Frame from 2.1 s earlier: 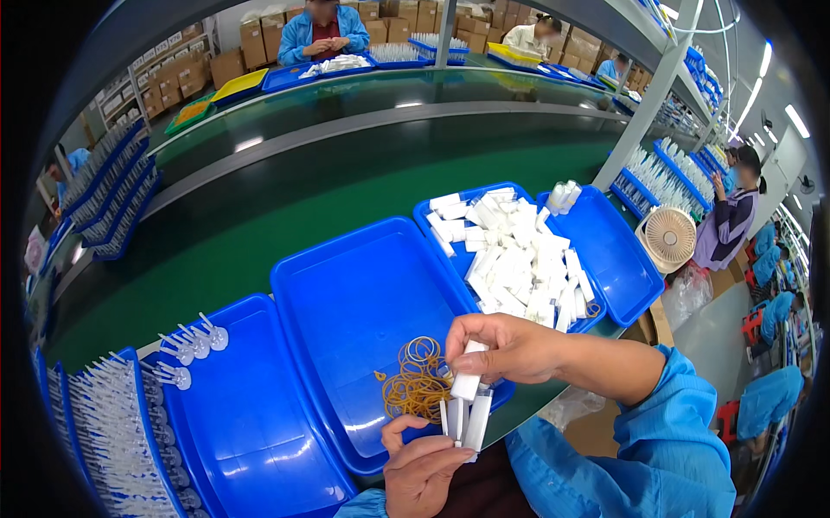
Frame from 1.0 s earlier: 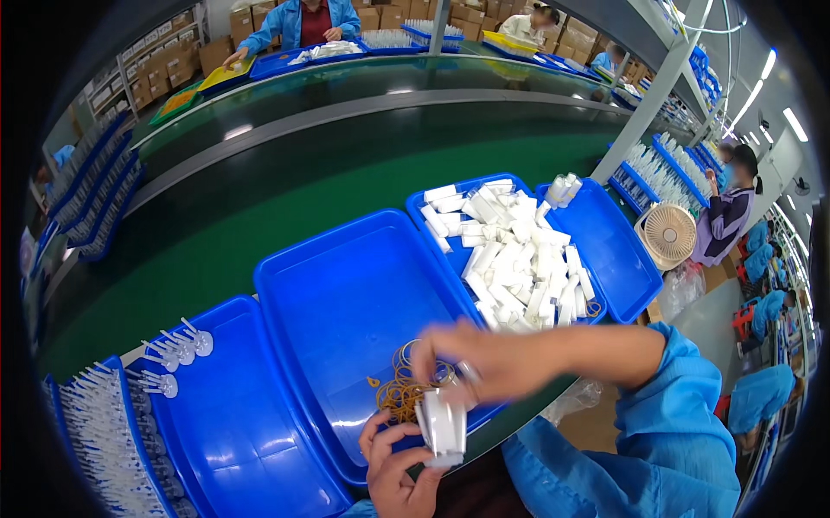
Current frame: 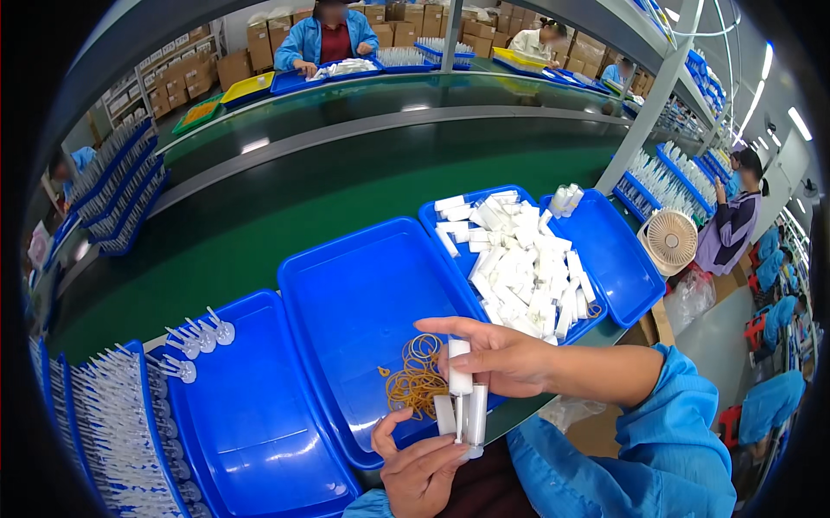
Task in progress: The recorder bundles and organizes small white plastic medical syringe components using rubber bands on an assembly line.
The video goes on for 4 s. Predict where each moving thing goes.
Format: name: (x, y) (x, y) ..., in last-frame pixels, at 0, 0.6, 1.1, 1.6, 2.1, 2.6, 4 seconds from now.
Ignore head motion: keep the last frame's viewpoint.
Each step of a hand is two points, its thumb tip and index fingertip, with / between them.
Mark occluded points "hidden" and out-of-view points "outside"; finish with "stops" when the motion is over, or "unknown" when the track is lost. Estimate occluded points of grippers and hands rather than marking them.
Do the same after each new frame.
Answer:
clear pronged holder for white tubes: (463, 425) (471, 434) (484, 485) (412, 486) (374, 456) (394, 501) (609, 194)
white plastic tube: (459, 366) (483, 385) hidden hidden hidden hidden hidden
tan rubber band: hidden hidden hidden hidden (421, 356) (462, 424) hidden
left hand: (456, 452)/(457, 447) (468, 461)/(466, 450) outside/(433, 425) (454, 496)/(440, 478) (420, 455)/(403, 444) outside/(421, 487) (263, 402)/(256, 375)
right hand: (454, 360)/(421, 329) (474, 376)/(443, 347) (493, 485)/(459, 467) (425, 389)/(413, 378) (425, 379)/(426, 372) (484, 362)/(496, 395) (605, 192)/(616, 180)

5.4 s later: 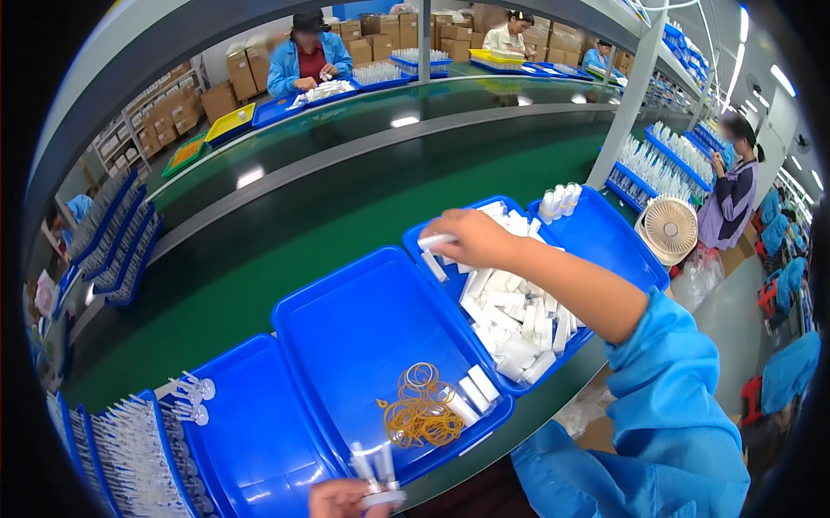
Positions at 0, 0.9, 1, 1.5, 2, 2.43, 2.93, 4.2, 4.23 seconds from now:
clear pronged holder for white tubes: (377, 479) (471, 456) (472, 453) (483, 468) (459, 453) (449, 452) (472, 455) (462, 449) (461, 450)
white plastic tube: (437, 241) (495, 402) (497, 404) (509, 440) (465, 443) (462, 443) (489, 448) (481, 439) (479, 440)
white plastic tube: hidden hidden hidden hidden hidden (459, 305) (469, 404) (468, 443) (466, 444)
left hand: (381, 502)/(364, 488) (463, 482)/(470, 475) (464, 481)/(471, 473) (482, 489)/(484, 480) (463, 480)/(449, 469) (449, 481)/(443, 471) (467, 479)/(467, 471) (464, 475)/(449, 469) (461, 477)/(447, 470)
right hand: (438, 250)/(426, 236) (491, 404)/(475, 394) (492, 411)/(482, 401) (507, 450)/(498, 450) (491, 291)/(468, 280) (472, 311)/(453, 303) (482, 406)/(459, 402) (425, 293)/(425, 271) (424, 281)/(429, 261)

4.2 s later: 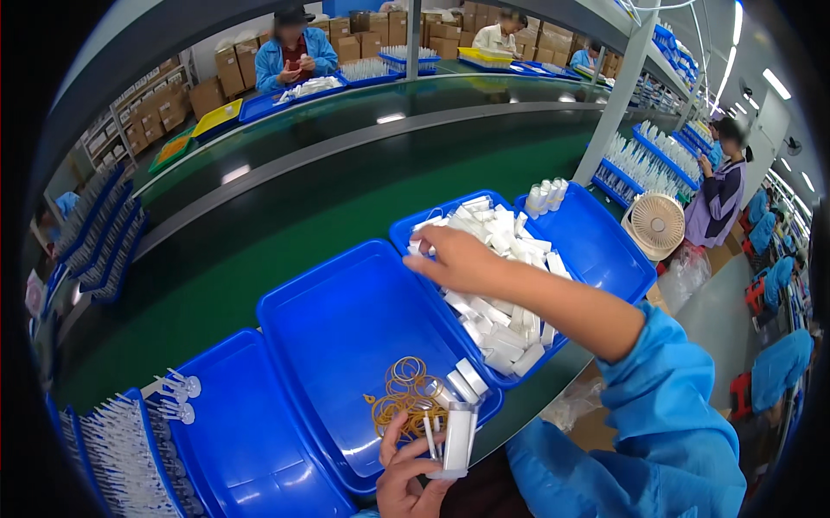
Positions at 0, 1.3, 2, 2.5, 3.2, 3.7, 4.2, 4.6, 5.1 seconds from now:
clear pronged holder for white tubes: (451, 445) (455, 449) (437, 440) (443, 456) (448, 443) (460, 452) (469, 457) (470, 493) (427, 493)
white plastic tube: (419, 253) (455, 403) (434, 427) (444, 446) hidden hidden hidden hidden hidden
white plastic tube: hidden hidden hidden hidden (446, 385) (462, 401) (473, 429) hidden hidden
left hand: (452, 473)/(438, 466) (454, 470)/(454, 466) (442, 467)/(428, 461) (438, 481)/(424, 466) (446, 472)/(443, 465) (459, 476)/(459, 473) (469, 486)/(460, 474) outside/(429, 446) (465, 503)/(453, 489)
right hand: (410, 274)/(415, 254) (457, 400)/(456, 391) (447, 371)/(436, 347) (465, 235)/(465, 224) (436, 381)/(420, 367) (455, 395)/(456, 395) (462, 427)/(464, 417) (476, 498)/(470, 492) (399, 391)/(390, 382)

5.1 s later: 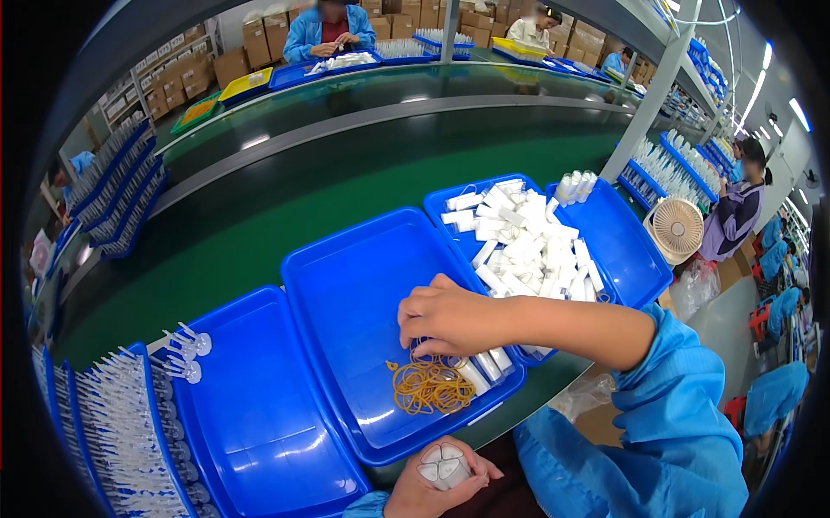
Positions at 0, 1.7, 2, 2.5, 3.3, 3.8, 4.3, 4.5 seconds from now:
clear pronged holder for white tubes: (444, 467) (482, 466) (479, 449) (622, 187) (595, 183) stops
clear pronged holder for white tubes: hidden hidden hidden hidden hidden (342, 440) (461, 424) (482, 424)
white plastic tube: hidden hidden hidden hidden hidden hidden (512, 306) (517, 340)
tan rubber band: (420, 354) (491, 465) hidden hidden hidden hidden hidden hidden
left hand: (485, 478)/(473, 464) (489, 445)/(434, 423) (478, 460)/(452, 414) (244, 387)/(224, 347) (214, 371)/(206, 363) (355, 468)/(329, 450) (461, 450)/(460, 437) (481, 453)/(483, 440)
right hand: (423, 360)/(415, 351) (511, 453)/(474, 432) (489, 465)/(465, 439) (614, 180)/(629, 175) (498, 191)/(494, 176) (468, 217)/(465, 212) (497, 326)/(485, 278) (502, 353)/(510, 288)

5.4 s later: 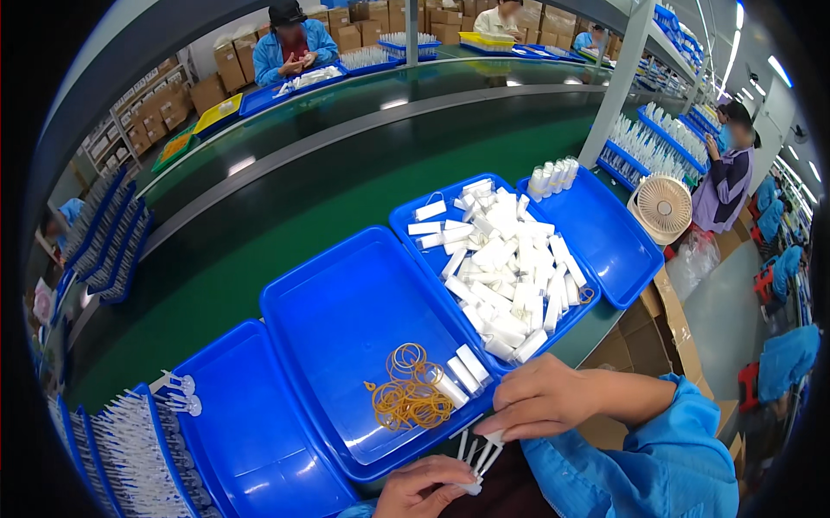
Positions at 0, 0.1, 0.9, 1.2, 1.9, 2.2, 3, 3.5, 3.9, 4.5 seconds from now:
clear pronged holder for white tubes: (476, 464) (481, 473) (452, 434) (438, 429) (462, 432) (459, 433) (463, 438) (439, 433) (456, 425) (454, 426)
white plastic tube: (494, 433) (515, 441) (466, 425) (451, 416) (479, 425) (473, 428) hidden hidden hidden hidden
white plastic tube: hidden hidden hidden hidden (474, 368) (475, 382) (474, 430) (450, 420) (471, 417) (467, 418)
white plastic tube: hidden hidden hidden hidden hidden hidden hidden (433, 243) (451, 362) (456, 375)
left hand: (464, 487)/(471, 483) (471, 495)/(478, 493) (458, 462)/(444, 447) (437, 457)/(418, 439) (461, 455)/(459, 452) (462, 454)/(461, 450) (459, 457)/(441, 446) (440, 463)/(426, 449) (452, 455)/(454, 449) (452, 448)/(455, 444)
right hand: (505, 439)/(485, 428) (515, 452)/(496, 442) (476, 390)/(450, 362) (488, 267)/(474, 254) (467, 359)/(454, 354) (466, 390)/(472, 378) (473, 432)/(464, 422) (457, 255)/(428, 239) (438, 353)/(412, 331) (454, 364)/(454, 358)

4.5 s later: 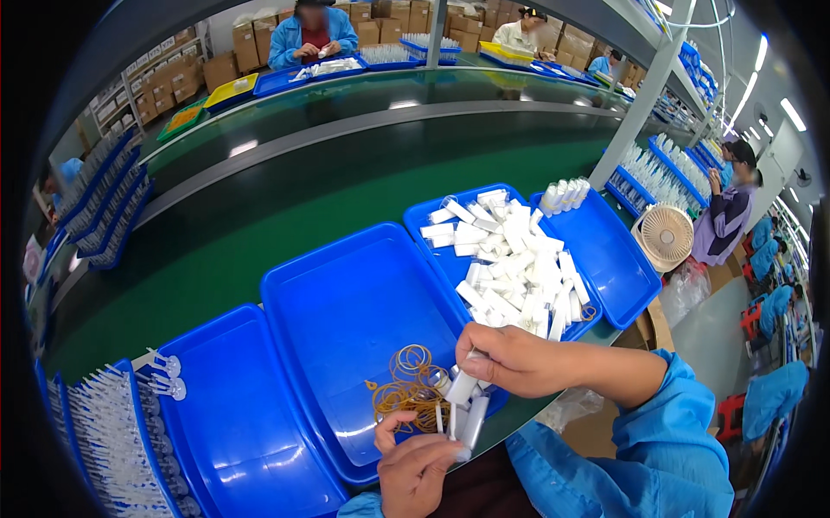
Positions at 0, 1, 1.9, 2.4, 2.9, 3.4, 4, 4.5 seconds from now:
clear pronged holder for white tubes: (460, 431) (447, 431) (461, 439) (471, 443) (470, 450) (442, 509) (401, 485) (378, 473)
white plastic tube: (466, 379) (448, 422) hidden hidden hidden hidden hidden hidden
white plastic tube: hidden hidden (460, 377) (470, 384) (475, 426) hidden hidden hidden
left hand: (457, 452)/(460, 449) (449, 460)/(435, 453) (452, 466)/(452, 460) (463, 469)/(464, 462) (467, 474)/(467, 464) outside/(469, 461) (449, 489)/(428, 474) (428, 474)/(407, 461)
right hand: (466, 368)/(464, 362) (460, 259)/(458, 226) (478, 348)/(462, 354) (477, 371)/(471, 373) (476, 421)/(452, 424) outside (405, 386)/(403, 379) (430, 429)/(427, 425)

